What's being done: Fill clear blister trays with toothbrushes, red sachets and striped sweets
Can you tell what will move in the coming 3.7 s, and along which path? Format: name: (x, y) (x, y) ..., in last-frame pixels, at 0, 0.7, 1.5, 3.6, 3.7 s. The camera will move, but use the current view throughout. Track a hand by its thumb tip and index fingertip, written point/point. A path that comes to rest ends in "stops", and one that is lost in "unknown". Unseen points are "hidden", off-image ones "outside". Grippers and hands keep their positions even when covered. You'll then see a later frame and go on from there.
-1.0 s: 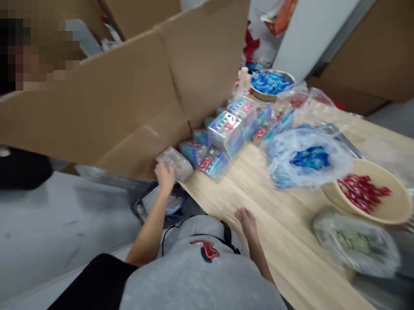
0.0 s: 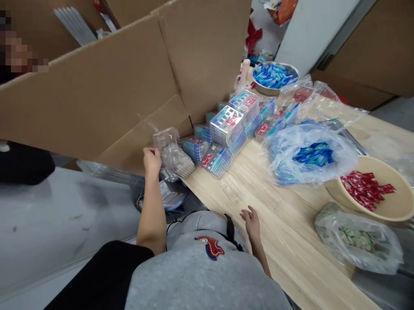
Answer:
clear blister tray: (167, 142) (250, 217) (245, 197) hidden hidden
clear blister tray: hidden hidden hidden (163, 147) (172, 146)
left hand: (156, 152)/(156, 150) (188, 164)/(186, 157) (163, 161)/(158, 157) (158, 156)/(155, 153) (162, 152)/(163, 148)
right hand: (243, 209)/(246, 206) (265, 224)/(262, 219) (238, 205)/(235, 199) (246, 214)/(245, 218) (250, 210)/(247, 214)

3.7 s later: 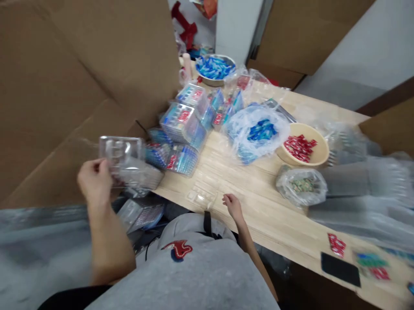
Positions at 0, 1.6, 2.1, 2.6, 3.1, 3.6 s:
clear blister tray: (120, 155) (226, 210) (235, 210) (286, 228) (279, 207) (262, 195)
clear blister tray: hidden (114, 163) (234, 195) (260, 189) (248, 186) (228, 190)
left hand: (106, 165)/(107, 161) (96, 174)/(94, 167) (233, 194)/(237, 194) (290, 182)/(286, 185) (266, 190)/(260, 183) (238, 189)/(235, 179)
right hand: (223, 193)/(222, 198) (237, 211)/(240, 210) (254, 207)/(249, 204) (298, 238)/(294, 234) (290, 211)/(285, 209) (261, 197)/(267, 191)

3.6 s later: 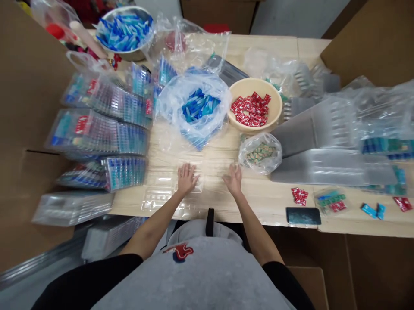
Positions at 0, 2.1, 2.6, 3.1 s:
right hand: (223, 175)/(229, 166) (156, 216)/(162, 210) (154, 219)/(157, 214) (161, 214)/(165, 204)

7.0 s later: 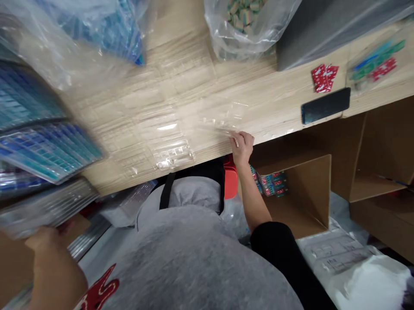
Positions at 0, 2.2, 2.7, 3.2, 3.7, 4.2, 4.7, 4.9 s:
clear blister tray: (225, 119) (202, 127) (202, 127) (202, 127) (202, 127) (202, 127) hidden hidden
clear blister tray: hidden (14, 218) outside hidden (130, 244) (116, 228) hidden hidden
right hand: (231, 136)/(230, 134) (153, 135)/(160, 121) (52, 189)/(53, 154) (236, 148)/(242, 139) (216, 136)/(221, 121) (212, 129)/(215, 114) (213, 136)/(224, 121) (221, 137)/(232, 124)

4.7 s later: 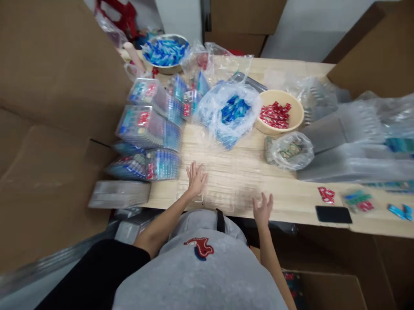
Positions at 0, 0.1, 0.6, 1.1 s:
clear blister tray: (245, 202) (228, 195) stops
clear blister tray: hidden hidden (115, 190) (85, 187)
left hand: (205, 174)/(202, 166) (182, 166)/(180, 158) (114, 200)/(105, 201) (80, 198)/(69, 194)
right hand: (254, 199)/(261, 193) (261, 202)/(266, 198) (250, 185)/(251, 182) (238, 192)/(236, 190)

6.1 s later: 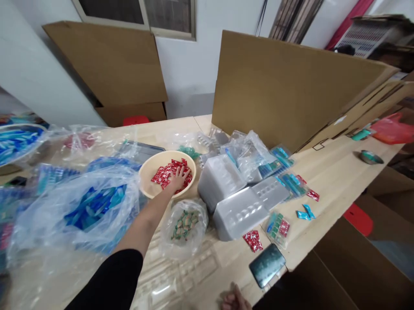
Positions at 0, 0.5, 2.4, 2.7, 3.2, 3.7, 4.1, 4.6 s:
red sachet: hidden hidden hidden hidden hidden (162, 299) (163, 289) hidden
right hand: (234, 285)/(229, 300) (233, 284)/(228, 298) outside outside outside/(189, 309) (192, 308)/(196, 301) outside/(195, 305) outside

